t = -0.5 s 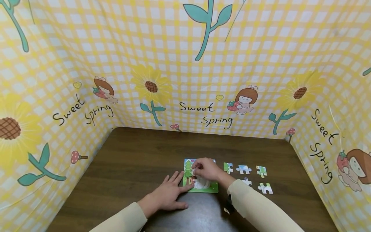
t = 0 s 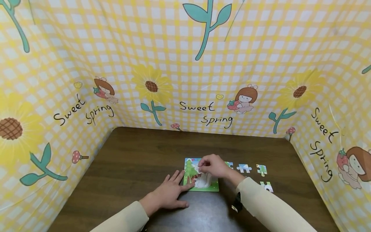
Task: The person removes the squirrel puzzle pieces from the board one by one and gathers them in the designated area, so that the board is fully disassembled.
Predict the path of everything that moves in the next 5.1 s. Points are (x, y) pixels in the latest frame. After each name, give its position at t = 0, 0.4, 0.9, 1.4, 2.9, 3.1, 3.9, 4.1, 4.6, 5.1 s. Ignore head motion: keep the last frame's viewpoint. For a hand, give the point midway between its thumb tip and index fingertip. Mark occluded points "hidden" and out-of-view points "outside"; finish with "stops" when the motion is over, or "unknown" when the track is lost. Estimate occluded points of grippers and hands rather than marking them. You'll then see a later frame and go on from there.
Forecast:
green tree and squirrel edge puzzle piece: (196, 172) (219, 174) (231, 180) (230, 182) hidden hidden hidden hidden hidden (231, 182)
green grass and white tail corner puzzle piece: (212, 184) (212, 184) (212, 184) (212, 184) (211, 183) (211, 182) (211, 182) (211, 182) (221, 182) (253, 190)
right hand: (193, 167) (214, 170) (226, 176) (226, 177) (202, 177) (202, 178) (203, 178) (203, 176) (212, 175) (243, 181)

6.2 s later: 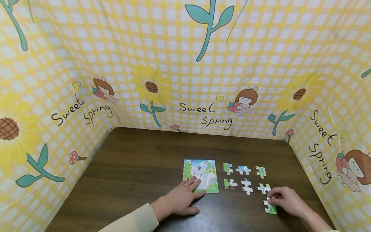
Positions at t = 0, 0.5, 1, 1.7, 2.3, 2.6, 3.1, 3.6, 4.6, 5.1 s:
white squirrel body puzzle piece: (202, 185) (202, 185) (202, 185) (202, 185) (200, 184) (200, 183) (200, 183) (200, 183) (227, 186) (246, 198)
left hand: (198, 200) (197, 199) (195, 197) (188, 197) (188, 197) unknown
right hand: (260, 199) (259, 199) (253, 191) (207, 176) (195, 178) (194, 179) (195, 180) (194, 180) (219, 181) (238, 191)

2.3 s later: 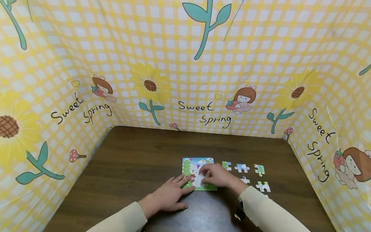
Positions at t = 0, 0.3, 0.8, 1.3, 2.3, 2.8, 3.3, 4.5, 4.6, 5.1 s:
white squirrel body puzzle piece: (199, 182) (199, 181) (199, 181) (199, 181) (225, 184) (244, 195) (248, 201) stops
right hand: (194, 176) (192, 177) (194, 178) (192, 178) (218, 179) (236, 189) (238, 195) (226, 187) (220, 185) (192, 176)

